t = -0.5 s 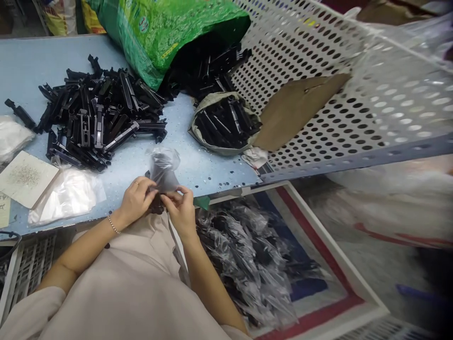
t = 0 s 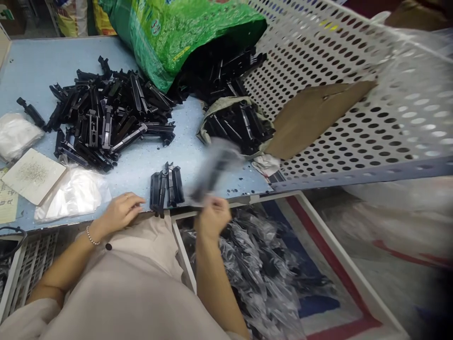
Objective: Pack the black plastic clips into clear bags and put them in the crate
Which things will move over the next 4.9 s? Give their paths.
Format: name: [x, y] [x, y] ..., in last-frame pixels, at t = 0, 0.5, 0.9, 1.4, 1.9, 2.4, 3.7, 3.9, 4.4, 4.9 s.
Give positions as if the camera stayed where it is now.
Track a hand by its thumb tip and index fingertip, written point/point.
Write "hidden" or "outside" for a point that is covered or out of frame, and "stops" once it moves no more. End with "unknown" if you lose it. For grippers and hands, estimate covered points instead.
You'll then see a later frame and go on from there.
bunch of black plastic clips: [159, 191] [159, 191] [159, 191] [159, 191] [159, 191] [146, 193] hidden hidden hidden hidden
bunch of black plastic clips: [175, 185] [175, 185] [175, 185] [175, 185] [175, 185] [175, 185] [175, 185] [175, 185] [89, 183] [98, 191]
clear plastic bag: hidden hidden [96, 187] [109, 201] [112, 195] [120, 185] hidden hidden hidden hidden
left hand: [139, 207]/[144, 203] [100, 188]/[101, 191] [106, 194]/[101, 196] [111, 196]/[104, 193] [99, 196]/[107, 190] [121, 189]/[121, 174] [86, 191]/[85, 193] [81, 189]/[77, 190] [87, 195]/[80, 192] [81, 195]/[85, 185]
right hand: [207, 195]/[209, 199] [271, 218]/[276, 225] [103, 187]/[107, 190] [116, 190]/[120, 199] [139, 188]/[134, 187] [152, 207]/[149, 205] [263, 212]/[260, 215] [196, 194]/[200, 194] [107, 191]/[105, 193] [115, 200]/[112, 202]

